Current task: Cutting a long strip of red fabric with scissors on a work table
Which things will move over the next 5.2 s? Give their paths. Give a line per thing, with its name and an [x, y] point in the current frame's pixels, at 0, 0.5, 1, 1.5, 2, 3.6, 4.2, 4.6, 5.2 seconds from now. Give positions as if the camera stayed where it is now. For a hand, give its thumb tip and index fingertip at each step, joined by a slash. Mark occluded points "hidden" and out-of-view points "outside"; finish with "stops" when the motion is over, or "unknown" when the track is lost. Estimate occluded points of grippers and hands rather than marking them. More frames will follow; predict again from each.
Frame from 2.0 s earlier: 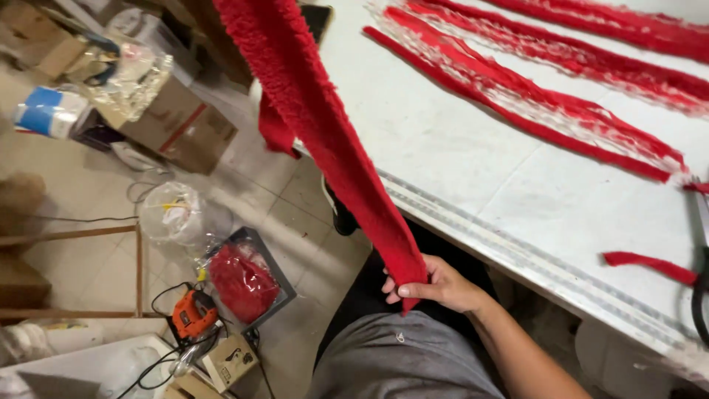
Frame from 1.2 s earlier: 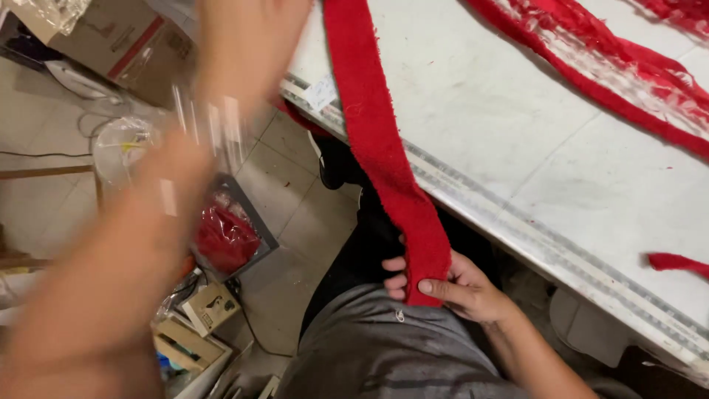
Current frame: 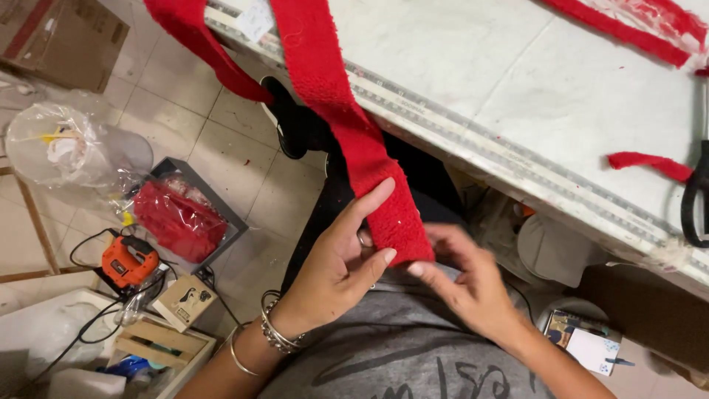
long red fabric strip: [332, 100] [336, 108] [338, 107] [342, 108] [335, 85] [329, 79] [327, 94] stops
black-handled scissors: [701, 166] [701, 166] [701, 166] [701, 166] [701, 166] [700, 163] [597, 312] [495, 309] [477, 289]
left hand: [395, 252]/[393, 185] [393, 247]/[399, 191] [400, 252]/[406, 192] [389, 225]/[406, 204] [411, 236]/[410, 191] [409, 245]/[420, 216] [405, 236]/[414, 200] [405, 239]/[416, 198] [405, 253]/[419, 196]
right hand: [412, 270]/[414, 231] [431, 222]/[434, 224] [423, 248]/[437, 212] [464, 234]/[454, 194] [457, 253]/[448, 249] [695, 218]/outside [572, 347]/[561, 282] [498, 345]/[464, 309] [481, 327]/[450, 296]

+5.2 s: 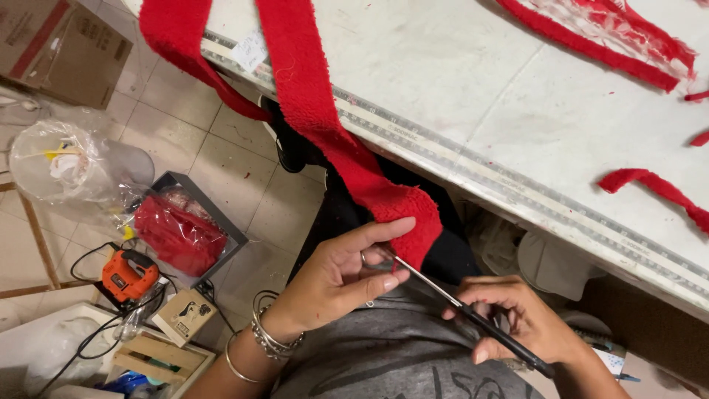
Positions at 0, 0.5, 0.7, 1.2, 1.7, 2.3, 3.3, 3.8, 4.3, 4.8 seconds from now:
long red fabric strip: [319, 127] [320, 125] [321, 125] [320, 125] [319, 125] [318, 126] [319, 126] [319, 125] [307, 118] [311, 122]
black-handled scissors: [471, 315] [456, 306] [454, 305] [449, 303] [453, 306] [446, 309] [449, 304] [444, 300] [461, 302] [446, 298]
left hand: [397, 281]/[411, 223] [400, 286]/[412, 224] [400, 285]/[412, 224] [397, 283]/[409, 222] [397, 287]/[410, 226] [396, 291]/[410, 226] [403, 298]/[415, 228] [403, 300]/[417, 230] [375, 243]/[369, 200] [388, 248]/[388, 204]
right hand: [474, 357]/[445, 321] [457, 348]/[430, 313] [455, 348]/[429, 312] [447, 345]/[429, 317] [460, 350]/[431, 319] [449, 355]/[427, 320] [459, 350]/[426, 314] [444, 347]/[426, 313] [463, 346]/[440, 305] [442, 329]/[419, 294]

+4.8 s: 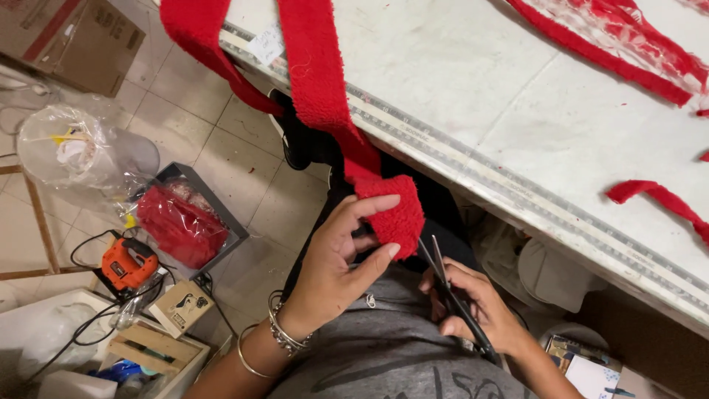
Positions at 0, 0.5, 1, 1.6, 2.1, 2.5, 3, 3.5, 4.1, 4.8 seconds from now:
black-handled scissors: [452, 297] [437, 297] [430, 289] [423, 286] [425, 285] [425, 288] [428, 290] [424, 287] [422, 284] [430, 292]
left hand: [396, 246]/[398, 202] [388, 247]/[384, 192] [392, 250]/[390, 192] [397, 252]/[399, 194] [402, 250]/[400, 189] [403, 251]/[403, 190] [403, 255]/[407, 195] stops
right hand: [445, 329]/[422, 294] [432, 331]/[411, 294] [412, 320]/[403, 277] [412, 325]/[401, 283] [418, 323]/[400, 285] [419, 327]/[400, 289] [423, 329]/[404, 295] [416, 327]/[406, 297] [408, 321]/[405, 295] [421, 332]/[406, 294]

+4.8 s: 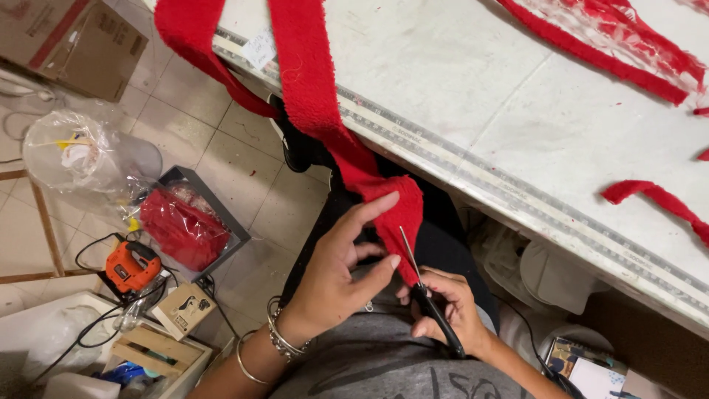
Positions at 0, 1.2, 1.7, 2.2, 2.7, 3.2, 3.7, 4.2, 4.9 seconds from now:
left hand: [399, 258]/[398, 197] [405, 263]/[405, 201] [394, 242]/[396, 200] [405, 262]/[405, 207] [405, 263]/[404, 207] [406, 265]/[402, 208] [391, 248]/[389, 199] [397, 261]/[400, 213] [399, 264]/[397, 205]
right hand: [414, 334]/[401, 296] [403, 321]/[404, 295] [408, 326]/[407, 298] [414, 331]/[405, 299] [406, 325]/[406, 300] [403, 323]/[406, 299] [409, 330]/[408, 303] [413, 329]/[412, 301] [404, 324]/[408, 302]

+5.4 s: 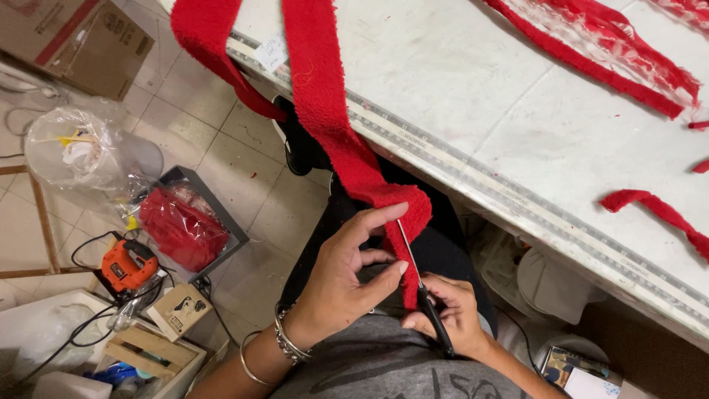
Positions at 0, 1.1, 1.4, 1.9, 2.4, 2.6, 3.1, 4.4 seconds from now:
left hand: [405, 265]/[405, 209] [407, 265]/[408, 209] [404, 265]/[404, 206] [404, 266]/[405, 208] [397, 247]/[392, 195] [397, 252]/[396, 196] [404, 264]/[407, 205] [404, 262]/[403, 202]
right hand: [403, 323]/[412, 304] [410, 329]/[409, 302] [406, 327]/[408, 299] [402, 324]/[408, 301] [402, 324]/[409, 301] [412, 335]/[406, 296] [411, 330]/[402, 297] [399, 325]/[403, 299]

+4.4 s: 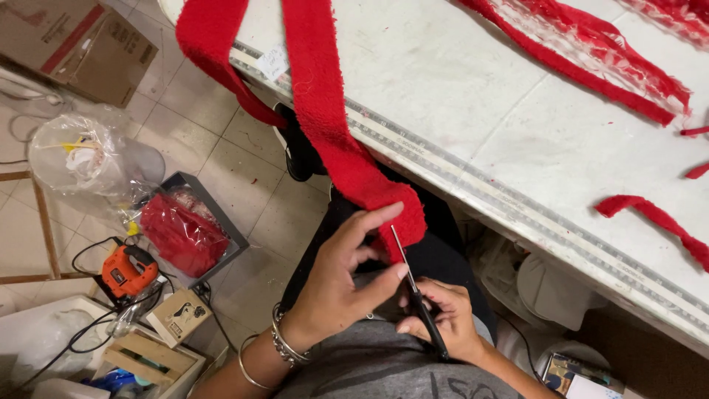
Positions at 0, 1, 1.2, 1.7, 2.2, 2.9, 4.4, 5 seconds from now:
black-handled scissors: [417, 295] [416, 294] [415, 293] [415, 294] [414, 294] [412, 297] [408, 296] [403, 289]
left hand: [402, 266]/[400, 207] [400, 270]/[404, 212] [401, 270]/[403, 212] [401, 270]/[403, 211] [394, 255]/[389, 197] [397, 273]/[396, 209] [379, 250]/[380, 196] [384, 263]/[384, 200]
right hand: [398, 329]/[402, 303] [403, 334]/[401, 304] [401, 331]/[401, 306] [397, 328]/[402, 306] [394, 328]/[400, 305] [399, 336]/[395, 300] [394, 332]/[395, 306] [387, 325]/[387, 295]

